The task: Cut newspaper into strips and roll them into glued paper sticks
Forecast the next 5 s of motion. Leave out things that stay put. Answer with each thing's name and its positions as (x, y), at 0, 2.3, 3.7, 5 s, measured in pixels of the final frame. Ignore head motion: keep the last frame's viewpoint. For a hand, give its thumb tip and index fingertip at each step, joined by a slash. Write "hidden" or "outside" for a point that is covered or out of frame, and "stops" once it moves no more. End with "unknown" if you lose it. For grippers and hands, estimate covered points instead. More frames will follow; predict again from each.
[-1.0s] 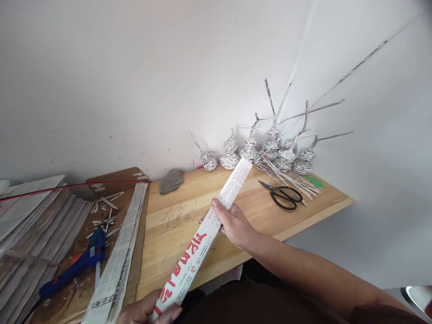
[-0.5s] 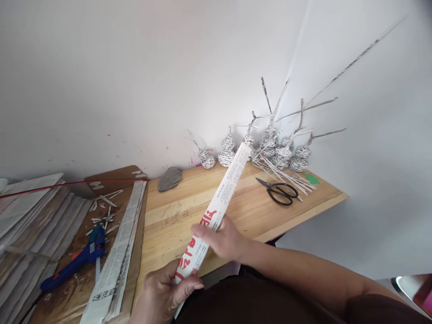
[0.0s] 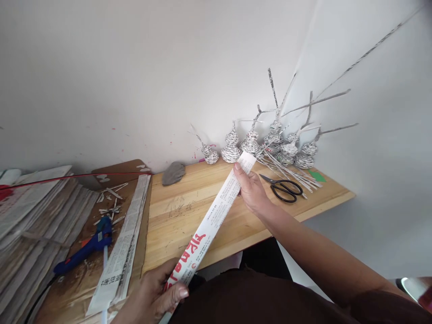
folded newspaper strip with red characters: (211, 225) (151, 156) (156, 177) (158, 178)
black scissors: (281, 187) (281, 187) (214, 178) (213, 179)
left hand: (191, 281)/(186, 292) (179, 174)/(176, 178) (175, 180)/(173, 180) (177, 182)/(175, 182)
right hand: (235, 164)/(238, 183) (219, 304)/(211, 313) (203, 198)/(212, 185) (204, 188)/(207, 191)

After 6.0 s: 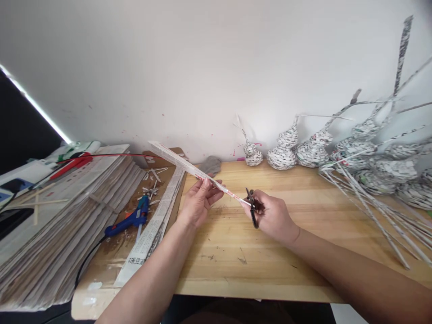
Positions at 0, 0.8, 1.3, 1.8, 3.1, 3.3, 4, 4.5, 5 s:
folded newspaper strip with red characters: (201, 176) (197, 170) (195, 172) (203, 174) (151, 156) (173, 166) (183, 166) (189, 168) (191, 168)
black scissors: (252, 206) (247, 208) (253, 194) (250, 199) (246, 235) (245, 240) (251, 233) (252, 227) (252, 229)
left hand: (209, 179)/(213, 175) (218, 184)/(216, 175) (215, 184)/(212, 181) (225, 193)/(224, 191) (164, 163)/(178, 170) (165, 164)/(178, 166) (182, 165)/(191, 168) (193, 168)/(199, 167) unknown
right hand: (247, 207)/(248, 207) (247, 212)/(246, 212) (242, 204)/(242, 203) (245, 214)/(243, 210) (256, 254)/(242, 248) (246, 262)/(242, 251) (244, 245)/(240, 243) (249, 225)/(239, 239) (253, 220)/(241, 243)

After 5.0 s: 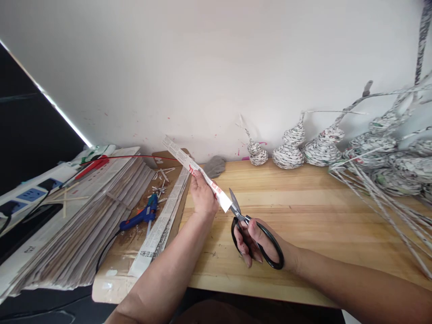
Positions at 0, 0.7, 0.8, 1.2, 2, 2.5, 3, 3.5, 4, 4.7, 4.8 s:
folded newspaper strip with red characters: (194, 168) (195, 168) (195, 168) (194, 168) (197, 168) (200, 169) (200, 168) (201, 168) (202, 167) (199, 158) (200, 159)
black scissors: (247, 228) (246, 230) (246, 230) (243, 231) (244, 230) (246, 228) (244, 227) (245, 223) (245, 221) (247, 211) (247, 211)
right hand: (251, 219)/(241, 241) (250, 227)/(241, 244) (251, 227)/(242, 245) (238, 231)/(244, 247) (238, 225)/(240, 244) (239, 225)/(240, 242) (238, 228)/(245, 242) (240, 222)/(242, 239) (236, 225)/(248, 238) (239, 215)/(247, 226) (239, 214)/(246, 227)

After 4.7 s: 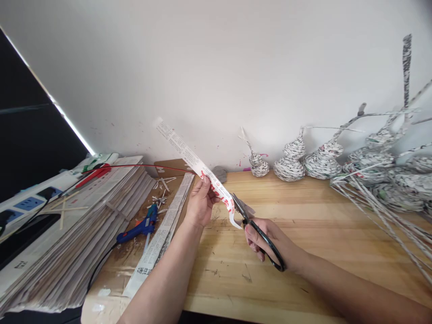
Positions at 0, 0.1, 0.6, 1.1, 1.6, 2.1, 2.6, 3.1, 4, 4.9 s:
folded newspaper strip with red characters: (202, 170) (203, 171) (195, 170) (201, 170) (209, 174) (218, 183) (222, 185) (221, 186) (230, 195) (238, 205)
left hand: (208, 178)/(213, 179) (209, 177)/(212, 181) (203, 177)/(206, 179) (210, 179)/(215, 183) (215, 181)/(219, 186) (223, 186)/(223, 187) (226, 187)/(225, 187) (220, 183)/(220, 184) (228, 188)/(228, 189) (233, 192)/(235, 195)
right hand: (243, 230)/(251, 242) (243, 229)/(250, 243) (248, 220)/(245, 242) (247, 223)/(245, 246) (249, 225)/(248, 243) (251, 222)/(252, 249) (256, 221)/(259, 250) (246, 223)/(251, 241) (248, 223)/(255, 242) unknown

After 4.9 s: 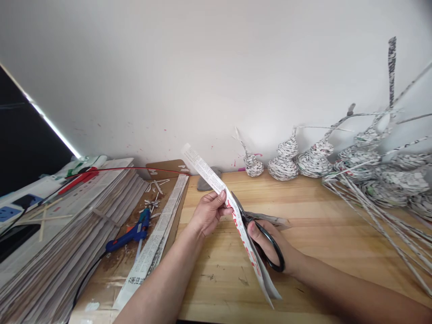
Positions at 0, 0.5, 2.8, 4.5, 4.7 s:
folded newspaper strip with red characters: (234, 207) (239, 224) (249, 245) (257, 259) (257, 259)
newspaper strip with black headline: (265, 219) (270, 221) (277, 212) (284, 207) (283, 208)
left hand: (228, 194)/(230, 197) (227, 193)/(231, 196) (234, 199)/(233, 199) (239, 203)/(239, 205) (238, 203)/(238, 203)

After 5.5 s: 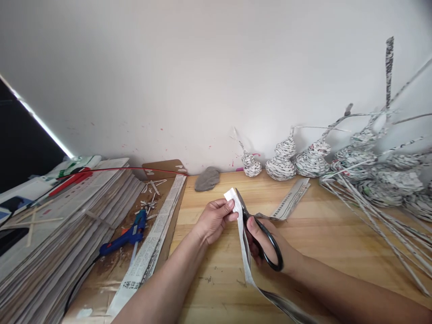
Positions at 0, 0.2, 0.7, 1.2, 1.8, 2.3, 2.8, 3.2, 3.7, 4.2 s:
folded newspaper strip with red characters: (250, 277) (248, 279) (243, 280) (234, 226) (242, 239) (257, 254) (241, 238) (249, 230) (231, 211) (225, 199)
black scissors: (254, 226) (252, 225) (253, 222) (254, 210) (259, 204) (253, 210) (251, 212) (258, 203) (256, 204) (256, 207)
newspaper strip with black headline: (283, 209) (283, 208) (282, 205) (235, 200) (240, 193) (269, 198) stops
left hand: (236, 203)/(236, 206) (232, 199)/(232, 203) (233, 200)/(233, 206) (180, 182)/(184, 185) (194, 190)/(194, 185) (215, 193)/(207, 187) (193, 178)/(193, 179) (234, 219)/(237, 187) (217, 189)/(213, 188) (232, 198)/(232, 198)
right hand: (247, 217)/(251, 243) (243, 220)/(251, 241) (243, 220)/(252, 237) (242, 222)/(255, 225) (246, 210)/(259, 213) (240, 220)/(251, 221) (241, 234)/(251, 226) (245, 218)/(256, 221) (242, 213)/(251, 218) (240, 221)/(247, 220)

